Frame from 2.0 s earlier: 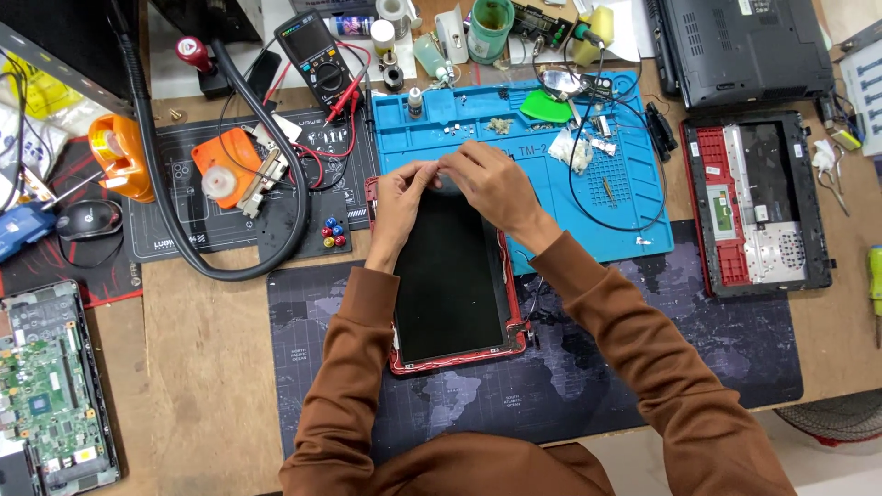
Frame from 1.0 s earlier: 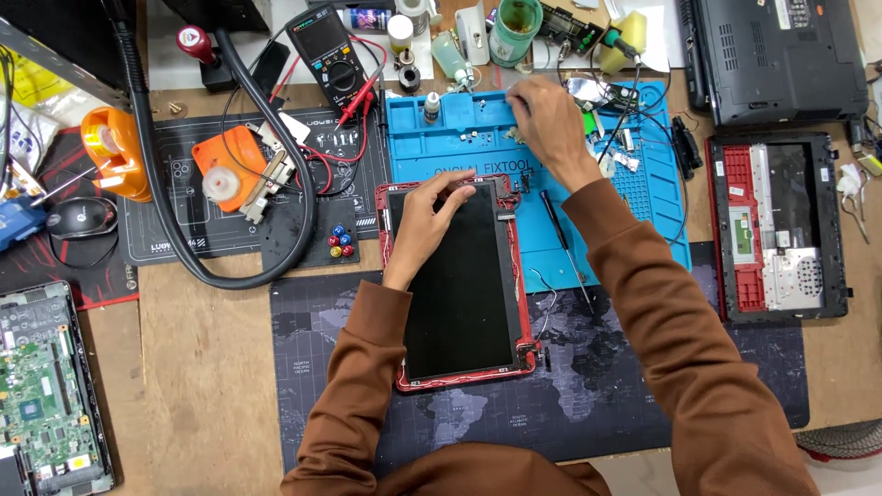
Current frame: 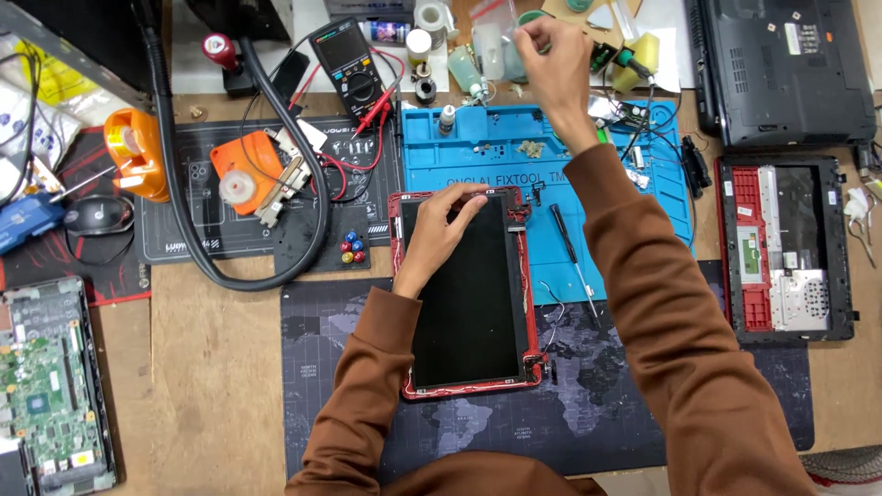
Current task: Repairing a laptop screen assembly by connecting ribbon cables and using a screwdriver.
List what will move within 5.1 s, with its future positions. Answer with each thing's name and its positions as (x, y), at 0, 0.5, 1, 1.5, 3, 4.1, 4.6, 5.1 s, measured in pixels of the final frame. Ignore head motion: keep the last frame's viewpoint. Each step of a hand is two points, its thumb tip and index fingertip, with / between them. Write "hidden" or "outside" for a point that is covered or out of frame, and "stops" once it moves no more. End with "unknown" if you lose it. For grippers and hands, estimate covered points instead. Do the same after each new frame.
dark-handled precision screwdriver: (572, 256) (572, 256) (572, 256) (613, 190) (540, 173) (539, 164) (534, 172) (523, 171)
small clear plastic bag: (493, 28) (472, 6) stops
right hand: (518, 31)/(513, 34) (517, 104)/(509, 91) (569, 243)/(575, 216) (611, 202)/(611, 175) (545, 166)/(578, 144) (538, 147)/(567, 136) (538, 149)/(562, 140) (525, 151)/(538, 139)

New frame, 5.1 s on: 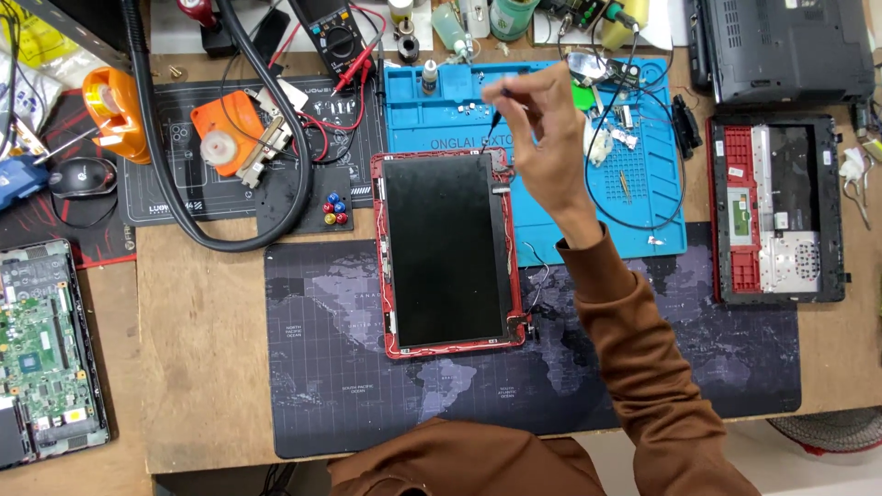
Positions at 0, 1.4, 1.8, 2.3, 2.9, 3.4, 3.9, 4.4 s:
dark-handled precision screwdriver: (496, 118) (518, 112) (511, 119) (524, 111) (563, 171) stops
left hand: (540, 495)/outside (478, 165)/(480, 156) (479, 163)/(481, 156) (484, 161)/(481, 159) (486, 149)/(479, 158) (498, 88)/(496, 87) (488, 87)/(492, 92) (506, 98)/(502, 93)
right hand: (498, 98)/(510, 83) (515, 103)/(539, 80) (513, 109)/(531, 90) (533, 102)/(559, 78) (562, 171)/(549, 147) stops

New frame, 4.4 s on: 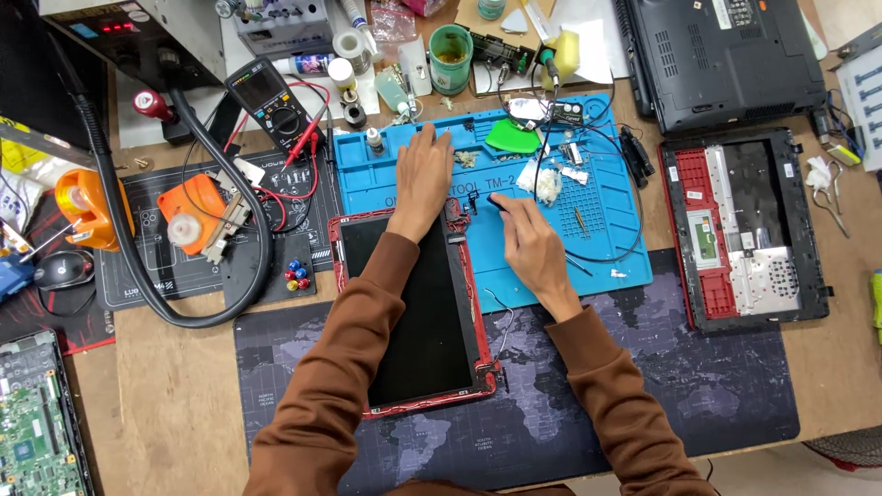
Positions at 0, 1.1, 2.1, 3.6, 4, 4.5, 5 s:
dark-handled precision screwdriver: (506, 214) (513, 216) (455, 180) (455, 179) (452, 178) (438, 178) (446, 181)
left hand: (450, 144)/(448, 140) (446, 172)/(444, 147) (442, 210)/(444, 198) stops
right hand: (506, 214)/(490, 198) (503, 215)/(500, 200) (463, 171)/(481, 144) (464, 169)/(484, 142) (449, 164)/(471, 148) (445, 156)/(455, 147) (453, 161)/(466, 154)

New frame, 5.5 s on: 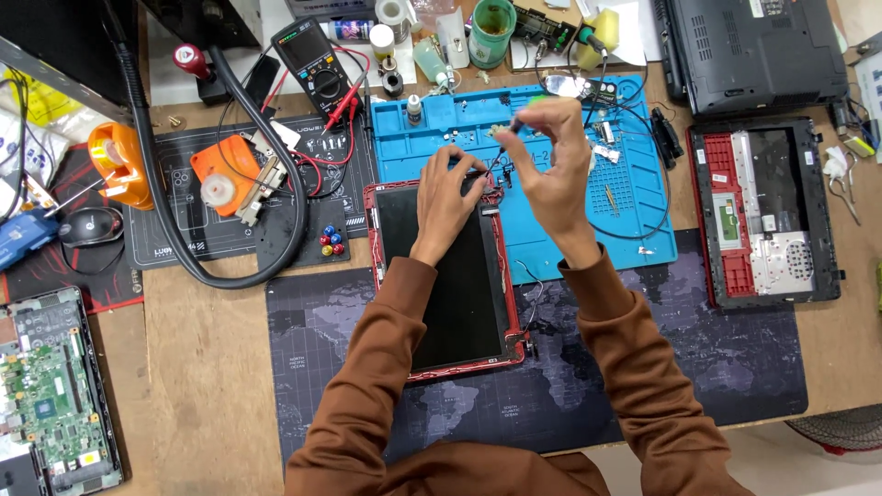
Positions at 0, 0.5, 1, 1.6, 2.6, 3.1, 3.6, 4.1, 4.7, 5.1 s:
dark-handled precision screwdriver: (506, 142) (507, 141) (517, 143) (580, 120) (532, 196) stops
left hand: (485, 182)/(481, 174) (485, 178)/(484, 171) (485, 181)/(484, 174) (484, 180)/(475, 180) (483, 127)/(482, 130) (471, 108)/(483, 101) (475, 131)/(486, 123) (479, 127)/(490, 114) stops
right hand: (508, 127)/(525, 115) (514, 125)/(529, 105) (527, 125)/(545, 112) (579, 112)/(597, 91) (509, 180)/(520, 184) stops

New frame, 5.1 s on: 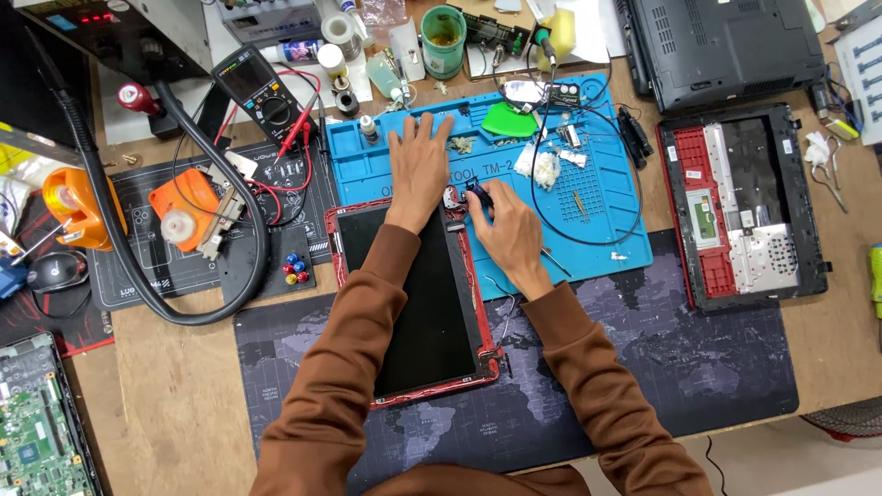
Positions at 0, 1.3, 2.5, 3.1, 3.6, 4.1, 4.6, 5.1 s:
dark-handled precision screwdriver: (492, 208) (492, 211) (629, 169) (626, 174) (495, 266) (488, 286) (504, 247) (493, 243)
small black hinge bracket: (471, 183) (471, 181) (597, 159) stops
left hand: (437, 140)/(449, 121) (431, 205)/(437, 182) (472, 213)/(468, 181) (469, 208)/(464, 183) (357, 184)/(417, 148) (407, 175)/(426, 166) (425, 205)/(422, 177) (418, 199)/(421, 179)
right hand: (468, 193)/(480, 195) (465, 195)/(476, 200) (589, 157)/(599, 165) (611, 161)/(609, 175) (468, 259)/(447, 235) (465, 285)/(451, 261) (476, 248)/(473, 227) (460, 255)/(460, 235)

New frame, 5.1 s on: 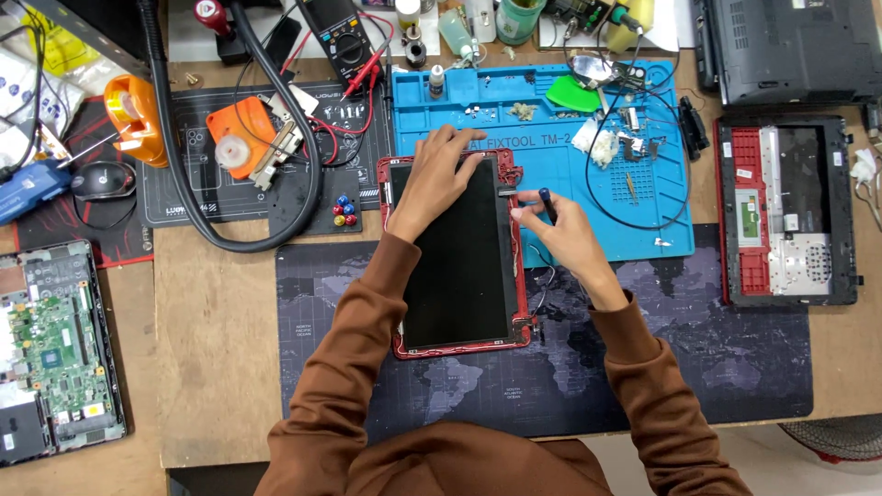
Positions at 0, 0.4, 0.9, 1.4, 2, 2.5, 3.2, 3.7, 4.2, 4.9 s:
dark-handled precision screwdriver: (550, 209) (471, 214) (413, 205) (395, 197) (349, 218) (368, 188) (393, 211) (435, 214) (527, 197) (546, 194)
thick black hose: (244, 247) (244, 247) (244, 247) (242, 251) (184, 252) (166, 261) (229, 257) stops
small black square pad: (309, 203) (309, 203) (309, 203) (307, 214) (256, 213) (233, 182) (227, 174) stops
cluster of colorful knobs: (345, 211) (345, 211) (345, 211) (340, 214) (290, 231) (270, 182) (261, 175) stops
orange plastic plate: (243, 132) (243, 132) (243, 132) (243, 132) (239, 136) (238, 99) (230, 96) stops
small white round spool: (232, 152) (232, 152) (232, 152) (232, 152) (229, 152) (219, 115) (213, 108) stops
metal circuit board holder: (280, 146) (280, 146) (280, 146) (280, 146) (276, 150) (267, 131) (255, 127) stops
left hand: (479, 158)/(484, 139) (383, 174)/(386, 156) (285, 216)/(280, 200) (269, 232)/(270, 228) (212, 227)/(220, 233) (199, 231)/(210, 240) (255, 239)/(254, 246) (297, 235)/(295, 233) (400, 207)/(377, 185) (387, 191)/(385, 194)
right hand: (516, 217)/(516, 199) (448, 229)/(458, 196) (355, 250)/(343, 191) (351, 239)/(339, 195) (290, 253)/(289, 202) (275, 208)/(279, 168) (344, 229)/(334, 203) (392, 215)/(387, 195) (519, 191)/(511, 180) (524, 189)/(514, 192)

